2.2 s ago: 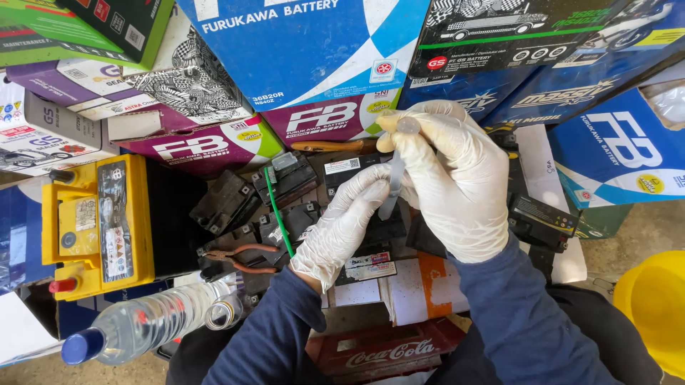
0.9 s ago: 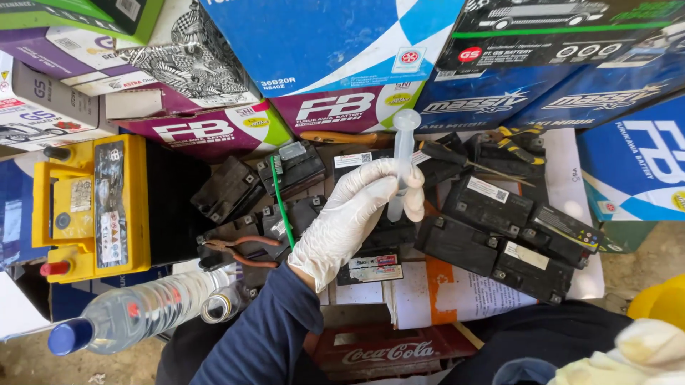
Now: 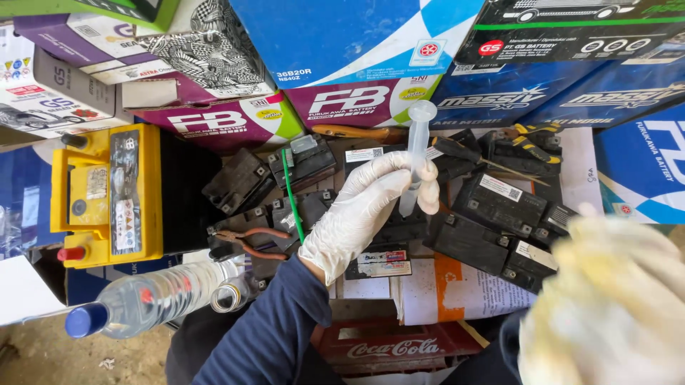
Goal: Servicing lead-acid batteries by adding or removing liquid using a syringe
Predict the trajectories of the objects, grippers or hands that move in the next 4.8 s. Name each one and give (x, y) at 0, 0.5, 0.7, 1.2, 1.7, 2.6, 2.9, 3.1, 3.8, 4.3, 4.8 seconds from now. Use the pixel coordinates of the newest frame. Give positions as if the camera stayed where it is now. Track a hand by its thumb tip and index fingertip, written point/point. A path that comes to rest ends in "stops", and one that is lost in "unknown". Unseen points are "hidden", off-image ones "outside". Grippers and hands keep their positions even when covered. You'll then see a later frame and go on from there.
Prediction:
clear plastic syringe: (415, 158) (330, 174) (256, 260) outside outside (215, 381) (210, 378) (206, 378) (224, 366) (215, 362) (215, 357)
left hand: (410, 177)/(433, 180) (331, 197)/(359, 181) (271, 283)/(313, 268) outside outside (206, 372)/(198, 338) (204, 371)/(196, 337) (202, 372)/(192, 337) (201, 373)/(190, 338) (196, 378)/(183, 341) (197, 379)/(183, 341)
right hand: (585, 239)/(630, 248) (478, 220)/(458, 207) (419, 283)/(411, 223) (345, 341)/(324, 314) outside/(255, 349) outside/(231, 343) outside/(224, 342) outside/(221, 344) outside/(256, 331) outside/(246, 332) outside/(248, 330)

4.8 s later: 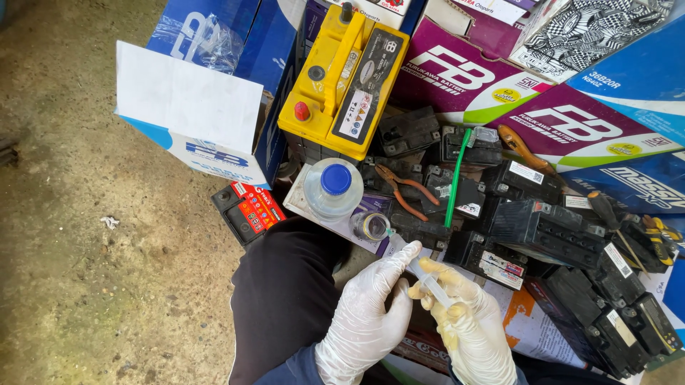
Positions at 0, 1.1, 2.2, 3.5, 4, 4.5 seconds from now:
clear plastic syringe: (422, 274) (417, 267) (417, 261) outside outside outside
left hand: (397, 284)/(417, 245) (398, 284)/(416, 244) (406, 283)/(422, 242) outside outside outside
right hand: (461, 308)/(424, 265) (447, 288)/(423, 262) (442, 271)/(426, 255) outside outside outside

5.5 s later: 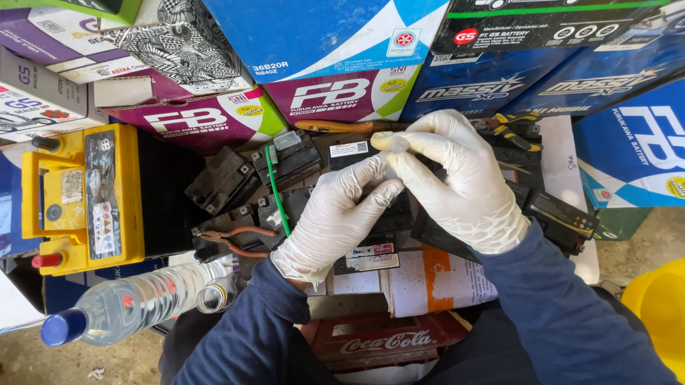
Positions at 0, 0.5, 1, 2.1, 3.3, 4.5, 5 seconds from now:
clear plastic syringe: (390, 166) (389, 163) (397, 162) (396, 177) (406, 165) (403, 166) (406, 159)
left hand: (401, 187)/(407, 157) (400, 183)/(400, 150) (405, 183)/(407, 153) (392, 148)/(417, 152) (405, 137)/(404, 183) (389, 162)/(395, 135) (396, 161)/(410, 137)
right hand: (393, 152)/(380, 137) (391, 145)/(380, 132) (399, 139)/(393, 122) (400, 145)/(391, 133) (408, 126)/(393, 123) (408, 118)/(395, 116) (415, 102)/(401, 100)

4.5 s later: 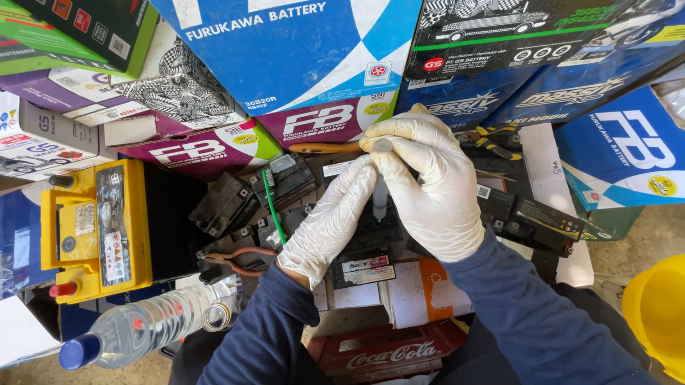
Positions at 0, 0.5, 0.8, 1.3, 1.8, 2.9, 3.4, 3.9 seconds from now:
clear plastic syringe: (381, 184) (382, 178) (380, 179) (375, 184) (351, 172) (554, 293) outside outside
left hand: (371, 180)/(377, 155) (376, 179)/(389, 156) (372, 180)/(383, 155) (371, 185)/(387, 173) (338, 171)/(362, 165) (529, 314)/(528, 307) outside outside
right hand: (377, 144)/(367, 141) (381, 129)/(370, 128) (371, 133)/(361, 131) (381, 155)/(368, 137) (431, 178)/(422, 152) outside/(558, 292) outside outside

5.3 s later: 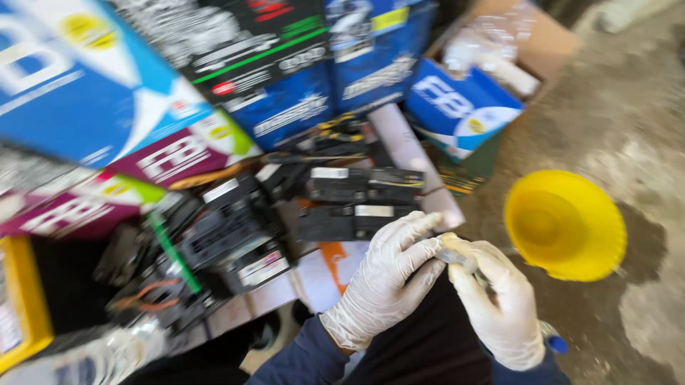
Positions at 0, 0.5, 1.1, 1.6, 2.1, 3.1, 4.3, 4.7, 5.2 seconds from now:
clear plastic syringe: (458, 260) (205, 207) (182, 181) (192, 185) (195, 191) (191, 186) (182, 182) (177, 195) (193, 193)
left hand: (442, 261)/(445, 243) (216, 233)/(207, 205) (191, 201)/(187, 178) (201, 204)/(197, 182) (201, 208)/(203, 186) (198, 200)/(208, 184) (196, 201)/(212, 185) (177, 190)/(194, 185) (207, 194)/(215, 177)
right hand: (451, 267)/(446, 245) (202, 193)/(189, 177) (174, 165)/(161, 156) (179, 169)/(171, 156) (187, 180)/(176, 168) (184, 165)/(178, 159) (164, 160)/(160, 153) (157, 177)/(154, 167) (157, 169)/(159, 162)

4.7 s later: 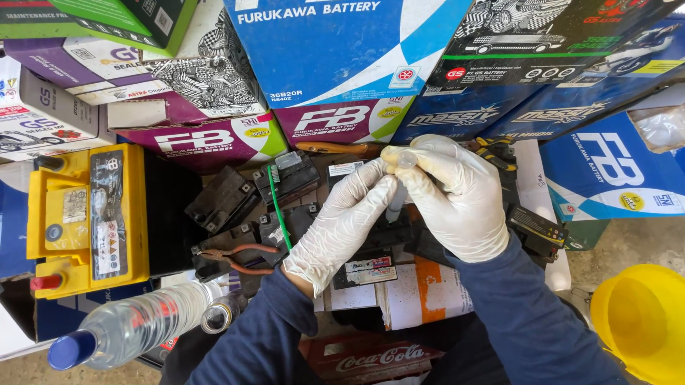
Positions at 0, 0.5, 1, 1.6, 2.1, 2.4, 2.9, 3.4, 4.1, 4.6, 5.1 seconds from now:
clear plastic syringe: (398, 190) (402, 190) (407, 180) (413, 180) (408, 183) (369, 171) outside outside (684, 376) (679, 363) (678, 357)
left hand: (392, 182)/(405, 180) (398, 191)/(407, 172) (399, 189)/(410, 167) (406, 193)/(426, 178) (402, 194)/(417, 180) (371, 193)/(393, 170) outside/(647, 375) outside (652, 359)/(683, 341) (653, 367)/(680, 356) (650, 359)/(674, 352)
right hand: (402, 167)/(396, 150) (408, 157)/(400, 146) (414, 141)/(407, 133) (423, 130)/(415, 123) (421, 153)/(414, 123) (535, 252)/(552, 196) outside/(621, 325) outside (652, 375)/(680, 365) (650, 360)/(664, 352) (651, 354)/(660, 348)

